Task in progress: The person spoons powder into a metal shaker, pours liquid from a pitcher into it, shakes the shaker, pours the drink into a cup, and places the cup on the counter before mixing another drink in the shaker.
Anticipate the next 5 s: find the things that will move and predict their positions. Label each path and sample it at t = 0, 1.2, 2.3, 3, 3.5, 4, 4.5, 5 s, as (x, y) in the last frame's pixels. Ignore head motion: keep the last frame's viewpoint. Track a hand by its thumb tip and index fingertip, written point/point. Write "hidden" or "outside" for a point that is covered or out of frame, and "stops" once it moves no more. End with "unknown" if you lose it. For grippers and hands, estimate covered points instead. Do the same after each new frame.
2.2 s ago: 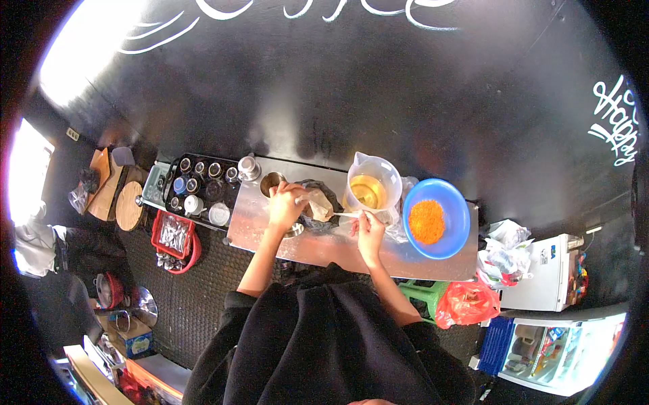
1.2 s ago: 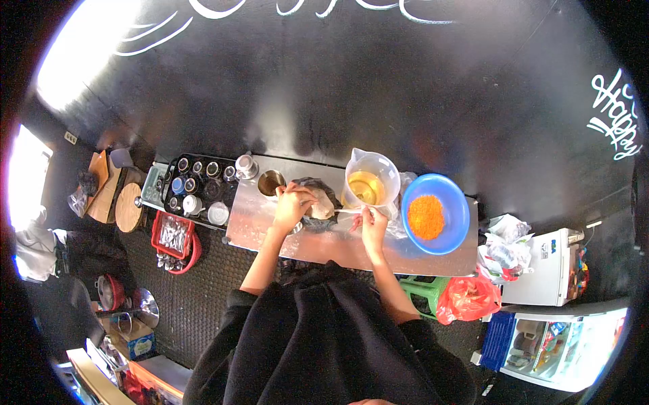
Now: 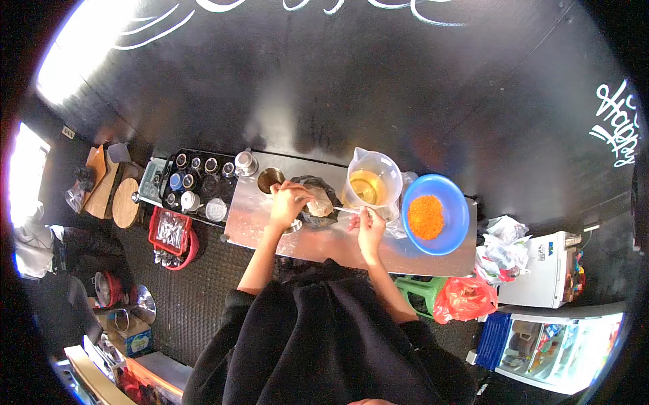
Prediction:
long metal spoon: (344, 210) (343, 206) (357, 212) (282, 182) (284, 187) (283, 188) (283, 188) (300, 186)
small clear bag of brown powder: (318, 201) (319, 202) (316, 201) hidden hidden hidden hidden (299, 201)
left hand: (311, 200)/(311, 198) (311, 196)/(310, 196) (306, 197)/(308, 192) (268, 201)/(252, 175) (269, 199)/(257, 176) (268, 199)/(258, 177) (267, 200)/(258, 178) (261, 191)/(253, 175)
right hand: (362, 208)/(355, 210) (356, 204)/(349, 207) (381, 210)/(374, 212) (299, 174)/(294, 177) (298, 181)/(295, 182) (300, 182)/(295, 185) (301, 181)/(296, 185) (326, 186)/(319, 188)

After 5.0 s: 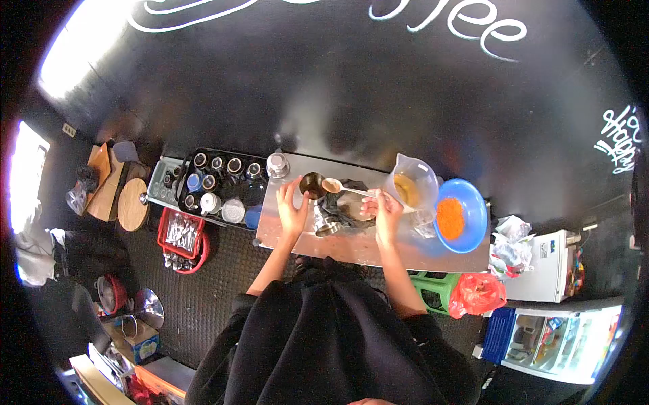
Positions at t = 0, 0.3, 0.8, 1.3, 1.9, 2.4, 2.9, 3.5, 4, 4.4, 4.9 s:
long metal spoon: (352, 190) (395, 215) (398, 223) (388, 211) (388, 205) (392, 204) (391, 209) (386, 204) (384, 204) (400, 208) (403, 217)
small clear bag of brown powder: (351, 206) (364, 206) (366, 208) (363, 209) (365, 209) (362, 208) (365, 207) (361, 208) (362, 209) (363, 210) (367, 210)
left hand: (306, 195)/(300, 178) (353, 207)/(355, 197) (366, 210)/(369, 206) (365, 207)/(369, 205) (368, 205)/(371, 201) (367, 204)/(372, 199) (370, 204)/(370, 203) (367, 203)/(369, 201) (363, 204)/(366, 200) (366, 203)/(369, 200) (368, 205)/(371, 203)
right hand: (379, 191)/(370, 192) (421, 219)/(412, 219) (416, 227)/(409, 226) (406, 208)/(400, 210) (403, 198)/(398, 202) (408, 195)/(403, 199) (408, 204)/(403, 208) (395, 195)/(392, 199) (393, 196)/(392, 198) (415, 207)/(411, 208) (423, 217)/(416, 217)

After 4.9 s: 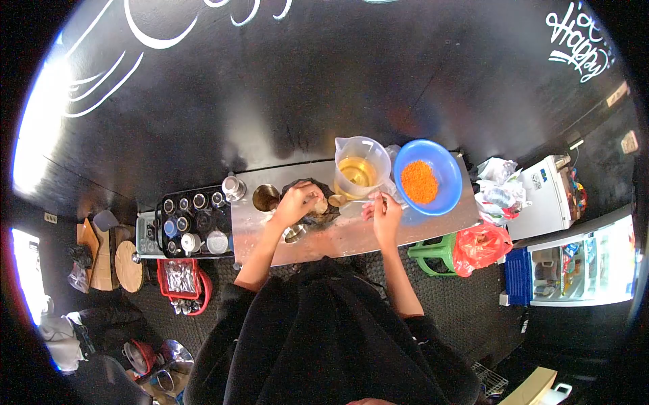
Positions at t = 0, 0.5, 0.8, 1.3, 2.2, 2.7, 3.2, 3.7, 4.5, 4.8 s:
long metal spoon: (357, 200) (356, 199) (351, 201) (358, 199) (364, 202) (350, 197) (349, 193) stops
right hand: (377, 193)/(371, 196) (378, 191)/(371, 195) (369, 189)/(363, 195) (379, 188)/(373, 193) (385, 192)/(378, 197) (365, 189)/(361, 193) (364, 179)/(360, 186) (366, 187)/(363, 188) (363, 186)/(358, 187) (362, 183)/(358, 187)

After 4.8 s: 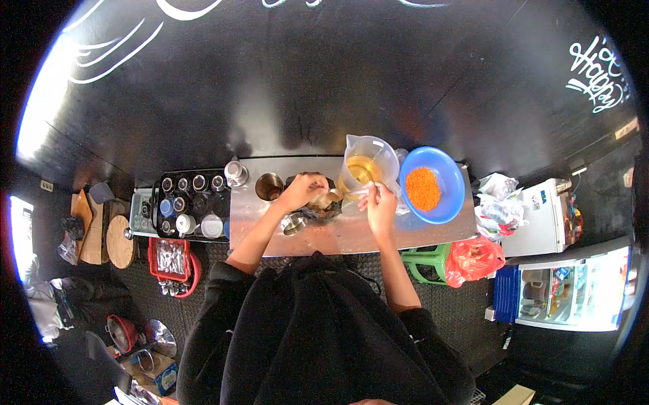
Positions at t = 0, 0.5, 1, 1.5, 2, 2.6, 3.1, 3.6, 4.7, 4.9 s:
long metal spoon: (352, 192) (355, 195) (358, 195) (354, 191) (354, 190) (346, 190) (340, 181) (342, 181) (329, 198) (331, 195)
right hand: (370, 183)/(366, 187) (374, 188)/(368, 191) (378, 187)/(373, 190) (375, 183)/(371, 183) (371, 184)/(367, 186) (360, 175)/(357, 182) (342, 162)/(344, 172) (346, 157)/(348, 169) (333, 181)/(337, 187) (337, 187)/(339, 188)

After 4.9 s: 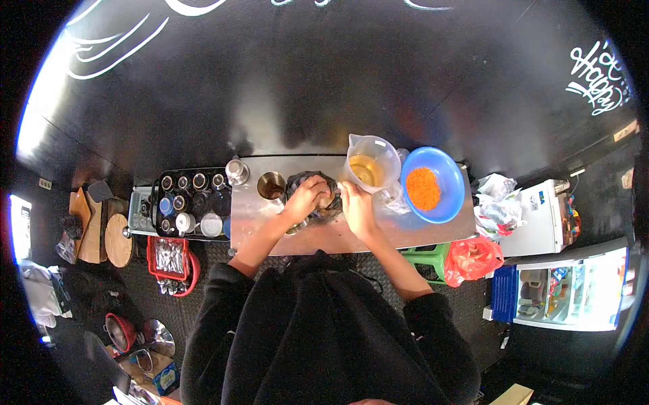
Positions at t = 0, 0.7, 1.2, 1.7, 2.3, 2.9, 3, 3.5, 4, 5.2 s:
long metal spoon: (335, 194) (333, 201) (347, 206) (329, 209) (322, 203) (330, 211) stops
small clear bag of brown powder: (323, 198) (323, 199) (323, 197) (316, 194) (312, 190) stops
metal shaker cup: (271, 185) (271, 185) (271, 185) (271, 185) (271, 185) (271, 185) (271, 185) (271, 187) (303, 191) (368, 206)
clear plastic pitcher: (371, 164) (371, 164) (371, 164) (371, 164) (371, 164) (371, 164) (371, 164) (368, 167) (382, 184) (433, 211)
left hand: (324, 195)/(327, 192) (322, 194)/(323, 192) (323, 194)/(323, 191) (315, 213)/(317, 207) (290, 219)/(287, 211) (285, 209)/(260, 205) (283, 203)/(254, 195) (284, 196)/(261, 179) (313, 205)/(294, 173) (376, 227)/(365, 186)
right hand: (340, 186)/(342, 188) (342, 199)/(343, 195) (366, 201)/(364, 194) (345, 213)/(341, 210) (336, 206)/(336, 205) (385, 206)/(397, 203) (395, 195)/(409, 191) (387, 183)/(387, 186) (417, 196)/(417, 201) (459, 212)/(474, 213)

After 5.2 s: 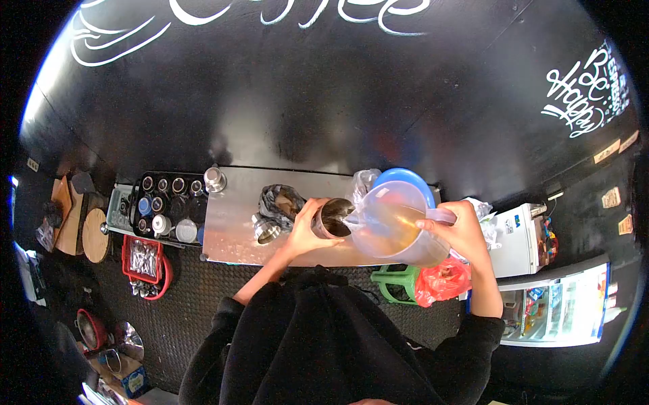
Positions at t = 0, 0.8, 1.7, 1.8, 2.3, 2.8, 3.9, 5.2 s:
metal shaker cup: (334, 219) (331, 219) (328, 214) (326, 212) (306, 201) (281, 204) (228, 215) (286, 208)
clear plastic pitcher: (393, 224) (395, 221) (389, 218) (386, 217) (357, 193) (340, 185) (328, 189) (328, 189)
metal shaker lid: (266, 230) (266, 230) (266, 230) (266, 230) (266, 230) hidden (277, 201) (309, 194)
left hand: (340, 239)/(331, 199) (338, 239)/(329, 200) (335, 235)/(324, 197) (332, 232)/(322, 195) (318, 223)/(302, 186) (296, 223)/(274, 187) (244, 233)/(225, 203) (305, 233)/(294, 186)
right hand: (418, 225)/(435, 227) (418, 224)/(436, 227) (414, 224)/(427, 225) (412, 221)/(424, 224) (388, 194)/(387, 207) (363, 202)/(364, 211) (274, 209)/(279, 193) (277, 218)/(311, 180)

